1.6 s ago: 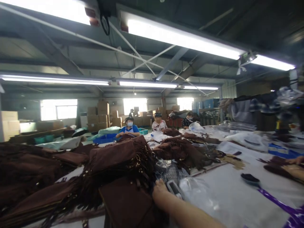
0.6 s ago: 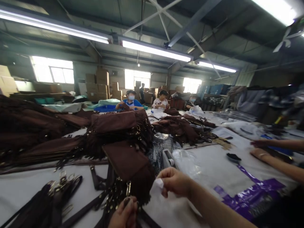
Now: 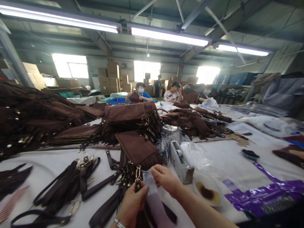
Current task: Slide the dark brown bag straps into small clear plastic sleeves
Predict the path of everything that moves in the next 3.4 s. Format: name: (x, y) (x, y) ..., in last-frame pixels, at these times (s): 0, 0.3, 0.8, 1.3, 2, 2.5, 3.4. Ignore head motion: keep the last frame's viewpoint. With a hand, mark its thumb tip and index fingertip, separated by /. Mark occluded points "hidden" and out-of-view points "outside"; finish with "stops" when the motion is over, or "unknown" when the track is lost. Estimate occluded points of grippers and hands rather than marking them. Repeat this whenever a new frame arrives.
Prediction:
dark brown strap with gold clasp: (139, 193) (140, 193) (140, 199) (142, 193) (145, 200) (146, 198) (148, 187)
clear plastic sleeve: (153, 193) (154, 196) (156, 207) (164, 224) (157, 221) (155, 216) (149, 188)
left hand: (149, 184)/(144, 188) (151, 186)/(146, 190) (148, 189)/(146, 196) (142, 181)/(143, 182) (148, 190)/(147, 193) (150, 192)/(150, 190) (142, 166)/(144, 166)
right hand: (150, 172)/(151, 177) (150, 176)/(151, 181) (151, 190)/(157, 193) (156, 204)/(164, 209) (155, 211)/(152, 207) (150, 200)/(151, 204) (142, 163)/(143, 172)

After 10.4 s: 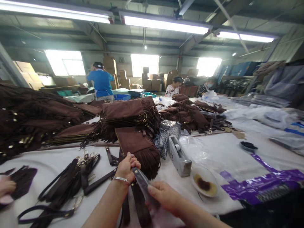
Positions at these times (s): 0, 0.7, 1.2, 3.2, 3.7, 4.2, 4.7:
dark brown strap with gold clasp: (145, 187) (139, 182) (138, 186) hidden hidden (126, 180) (126, 183)
clear plastic sleeve: (144, 185) (136, 174) (138, 184) hidden hidden (128, 172) (127, 173)
piece of clear tape: hidden hidden hidden (179, 146) (182, 152) (184, 170) (125, 177)
left hand: (132, 152)/(132, 157) (143, 175)/(143, 177) (130, 154)/(132, 161) unknown
right hand: (148, 185)/(149, 198) (138, 186)/(142, 197) (139, 193)/(143, 200) (179, 148)/(178, 153) (187, 159)/(187, 161) (186, 172)/(187, 178) (127, 179)/(128, 184)

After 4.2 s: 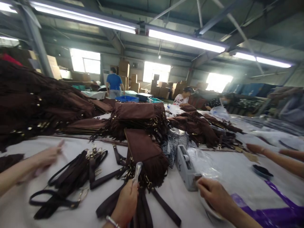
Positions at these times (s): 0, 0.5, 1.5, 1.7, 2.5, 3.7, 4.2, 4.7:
dark brown strap with gold clasp: (135, 181) (135, 183) (136, 185) (138, 185) (140, 200) (154, 204) stops
clear plastic sleeve: (137, 173) (137, 174) (138, 176) (138, 177) (140, 186) (148, 193) (150, 192) (152, 191)
piece of clear tape: (195, 182) (136, 177) (138, 179) (138, 179) hidden hidden hidden hidden
left hand: (138, 180)/(139, 188) (135, 186)/(136, 189) (136, 182)/(139, 191) (138, 181)/(141, 190) (140, 183)/(143, 193) (141, 184)/(142, 187) unknown
right hand: (198, 184)/(199, 191) (137, 180)/(138, 185) (142, 183)/(139, 186) (143, 184)/(139, 187) (140, 184)/(140, 185) (141, 186)/(144, 192) unknown

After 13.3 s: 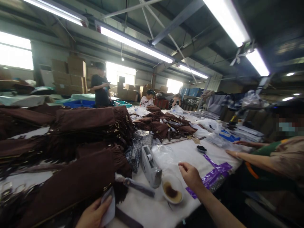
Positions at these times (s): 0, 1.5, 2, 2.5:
small clear plastic sleeve: (108, 206) (108, 208) (109, 217) (106, 208)
left hand: (114, 196)/(113, 194) (113, 200)/(111, 214) (106, 212)/(105, 220) (104, 199)/(104, 207)
right hand: (180, 166)/(178, 166) (116, 224)/outside (110, 205)/(111, 211) (110, 200)/(111, 208)

